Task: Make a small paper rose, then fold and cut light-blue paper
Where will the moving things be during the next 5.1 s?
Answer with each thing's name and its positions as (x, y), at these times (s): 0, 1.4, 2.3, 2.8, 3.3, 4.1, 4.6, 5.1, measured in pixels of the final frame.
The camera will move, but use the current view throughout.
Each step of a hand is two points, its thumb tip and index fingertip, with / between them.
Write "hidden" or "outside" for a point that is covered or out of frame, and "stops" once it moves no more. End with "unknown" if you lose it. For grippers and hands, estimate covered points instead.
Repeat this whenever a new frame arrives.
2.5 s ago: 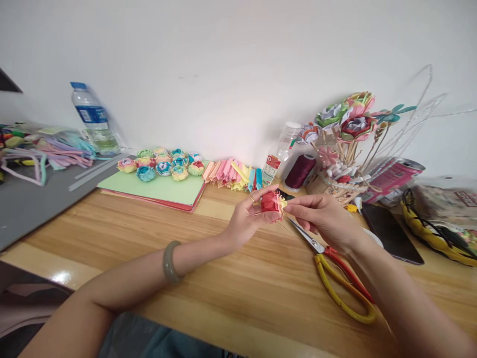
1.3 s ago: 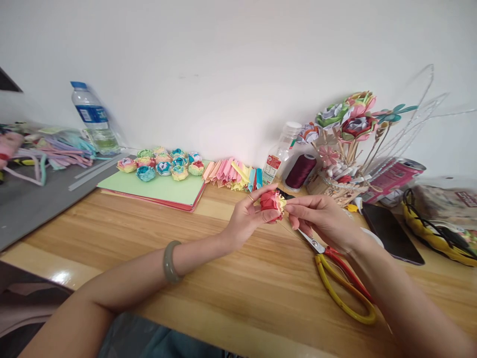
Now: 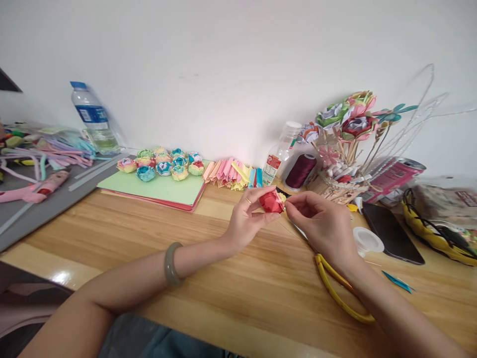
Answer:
red and yellow paper rose: (272, 202) (275, 205) (276, 207) (278, 209) (279, 210) (277, 210) (269, 200) (268, 199)
left hand: (280, 217)/(275, 188) (281, 215)/(276, 188) (282, 217)/(279, 189) (284, 221)/(282, 192) (284, 223)/(283, 194) (285, 223)/(282, 196) (277, 211)/(271, 187) (270, 202)/(268, 184)
right hand: (285, 204)/(284, 207) (285, 211)/(286, 211) (287, 208)/(288, 215) (285, 216)/(289, 219) (285, 217)/(292, 220) (281, 217)/(288, 220) (287, 196)/(287, 203) (289, 209)/(281, 195)

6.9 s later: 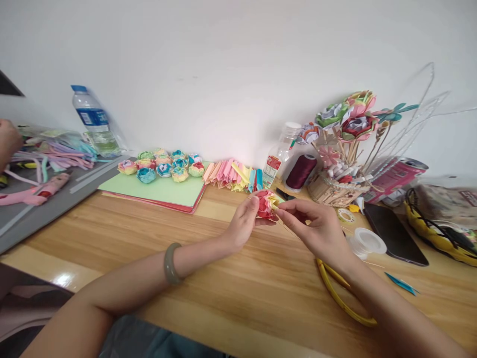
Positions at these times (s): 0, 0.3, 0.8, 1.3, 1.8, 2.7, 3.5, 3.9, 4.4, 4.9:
left hand: (258, 194)/(271, 193) (262, 198)/(273, 194) (262, 199)/(273, 196) (267, 201)/(272, 196) (270, 204)/(271, 195) stops
right hand: (277, 211)/(275, 215) (277, 206)/(275, 211) (277, 209)/(276, 217) (283, 210)/(281, 213) (283, 211)/(279, 213) (281, 204)/(290, 225) (278, 208)/(282, 217) (282, 207)/(278, 213) (279, 208)/(272, 213) (276, 207)/(276, 212)

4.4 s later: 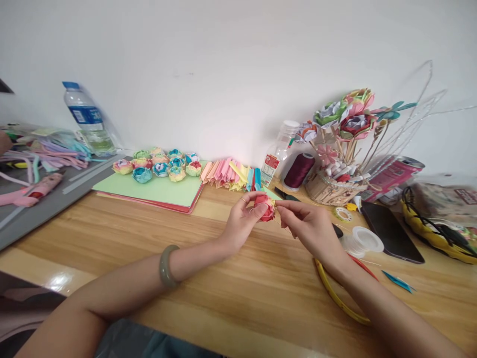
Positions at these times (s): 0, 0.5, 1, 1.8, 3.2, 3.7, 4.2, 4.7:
left hand: (267, 204)/(266, 196) (269, 204)/(266, 196) (270, 206)/(269, 198) (272, 209)/(270, 198) (275, 213)/(272, 200) (266, 202)/(265, 195) (270, 205)/(268, 197) (260, 195)/(272, 198)
right hand: (277, 207)/(270, 213) (274, 207)/(274, 211) (278, 207)/(272, 213) (274, 222)/(277, 221) (273, 216)/(278, 219) (288, 207)/(282, 201) (278, 208)/(281, 206) (293, 205)/(288, 208)

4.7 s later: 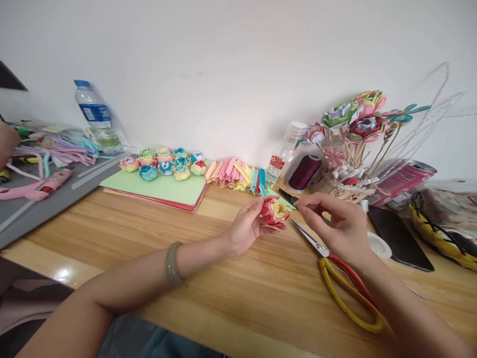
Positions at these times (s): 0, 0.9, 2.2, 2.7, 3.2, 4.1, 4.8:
left hand: (265, 196)/(278, 199) (275, 211)/(286, 200) (265, 202)/(281, 215) (276, 216)/(276, 200) (276, 212)/(279, 203) (278, 215)/(278, 199) (280, 213)/(277, 200)
right hand: (300, 207)/(295, 210) (299, 203)/(296, 208) (284, 220)/(278, 230) (284, 216)/(278, 217) (288, 214)/(284, 219) (291, 213)/(287, 214) (288, 215)/(287, 226)

